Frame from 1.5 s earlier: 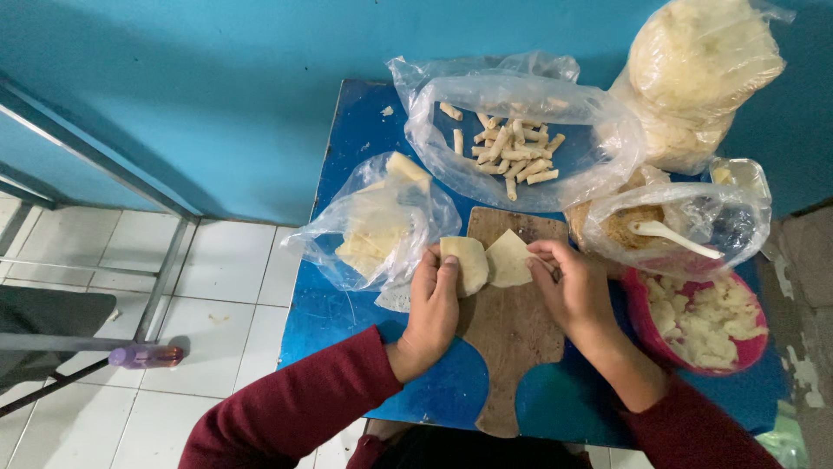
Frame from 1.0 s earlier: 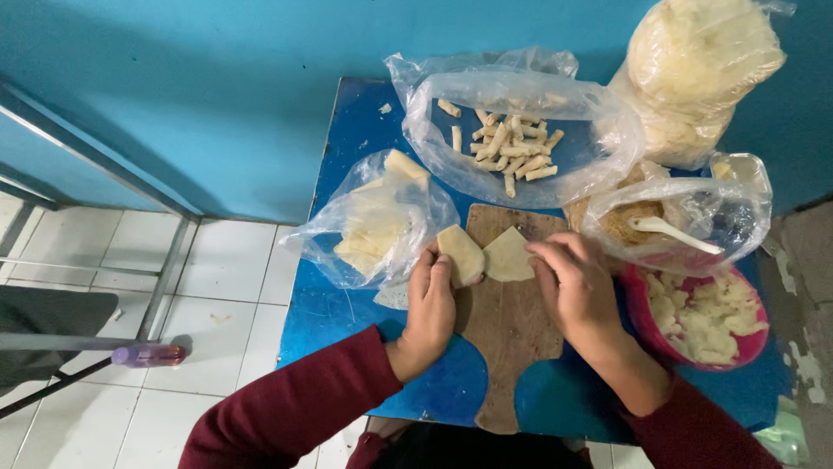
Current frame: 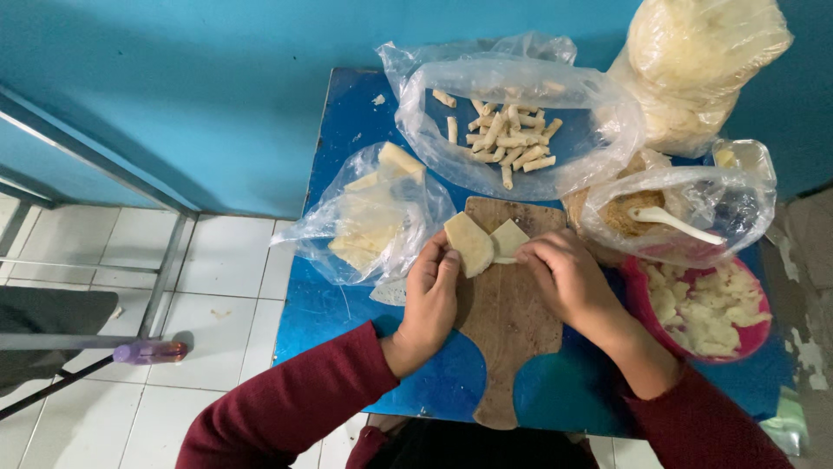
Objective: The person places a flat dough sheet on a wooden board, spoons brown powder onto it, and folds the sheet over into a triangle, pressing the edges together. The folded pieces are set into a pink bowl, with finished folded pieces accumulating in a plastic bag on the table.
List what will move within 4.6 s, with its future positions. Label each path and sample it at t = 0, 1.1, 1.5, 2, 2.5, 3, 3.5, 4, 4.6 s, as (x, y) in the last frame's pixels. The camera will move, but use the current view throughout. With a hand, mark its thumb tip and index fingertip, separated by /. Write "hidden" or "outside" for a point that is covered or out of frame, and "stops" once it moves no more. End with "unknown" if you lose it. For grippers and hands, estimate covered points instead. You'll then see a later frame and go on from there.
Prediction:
small stack of dough sheets: (469, 244) (456, 242) (463, 249) (466, 251) (457, 244) (464, 245) (486, 270) stops
pale flat dough sheet: (509, 241) (506, 243) (521, 264) (525, 258) (527, 220) (507, 251) stops
left hand: (455, 251)/(464, 226) (441, 249)/(451, 228) (447, 252)/(458, 235) (450, 252)/(464, 239) (443, 255)/(456, 236) (448, 252)/(460, 230) (492, 289)/(490, 281) (491, 281)/(490, 275) (491, 280)/(491, 273)
right hand: (523, 260)/(521, 253) (528, 257)/(528, 249) (536, 262)/(526, 250) (545, 265)/(535, 255) (545, 251)/(540, 236) (541, 289)/(510, 262) (500, 289)/(512, 271) (506, 286)/(509, 269) (509, 291)/(508, 269)

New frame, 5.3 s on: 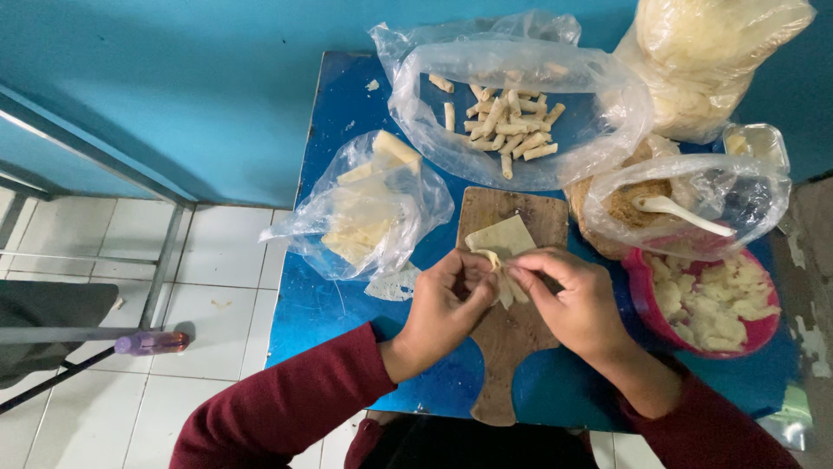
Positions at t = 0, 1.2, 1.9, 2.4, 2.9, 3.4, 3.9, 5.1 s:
small stack of dough sheets: (489, 267) (469, 260) (469, 258) (470, 259) (471, 259) (486, 263) (497, 266) (488, 281)
thin translucent dough sheet: (509, 285) (507, 255) (505, 254) (503, 254) (502, 253) (519, 251) (509, 244) (509, 244)
left hand: (490, 282)/(488, 273) (462, 264)/(459, 259) (462, 257)/(461, 253) (462, 255)/(461, 252) (463, 256)/(462, 253) (476, 257)/(473, 254) (488, 269)/(492, 270) (481, 266)/(478, 267)
right hand: (519, 273)/(518, 260) (523, 259)/(535, 239) (543, 260)/(550, 260) (536, 259)/(546, 258) (532, 254)/(544, 253) (547, 241)/(551, 240) (511, 277)/(514, 259) (525, 263)/(535, 252)

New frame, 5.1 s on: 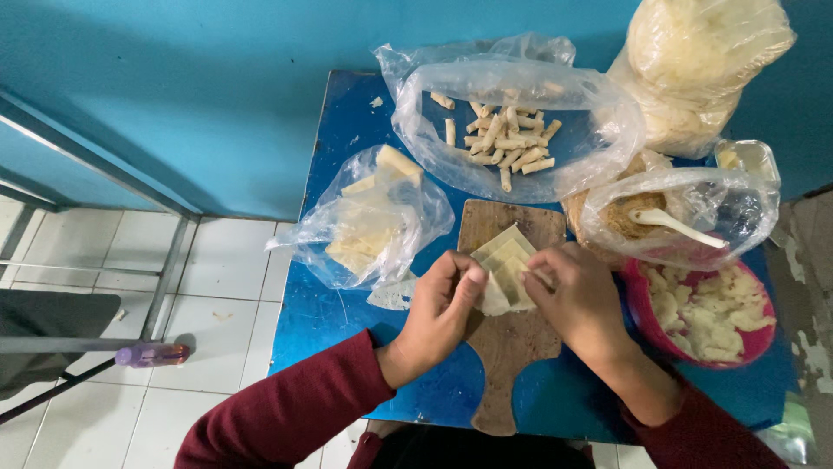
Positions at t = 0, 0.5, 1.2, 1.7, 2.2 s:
small stack of dough sheets: (488, 292) (506, 292) (513, 283) (520, 301) (518, 292)
left hand: (482, 277)/(479, 278) (496, 293)/(492, 254) (506, 280)/(503, 245) (436, 268)/(435, 263) (384, 277)/(408, 247)
right hand: (525, 275)/(535, 263) (516, 301)/(509, 268) (532, 296)/(544, 282) (533, 286)/(540, 288) (535, 278)/(537, 264)

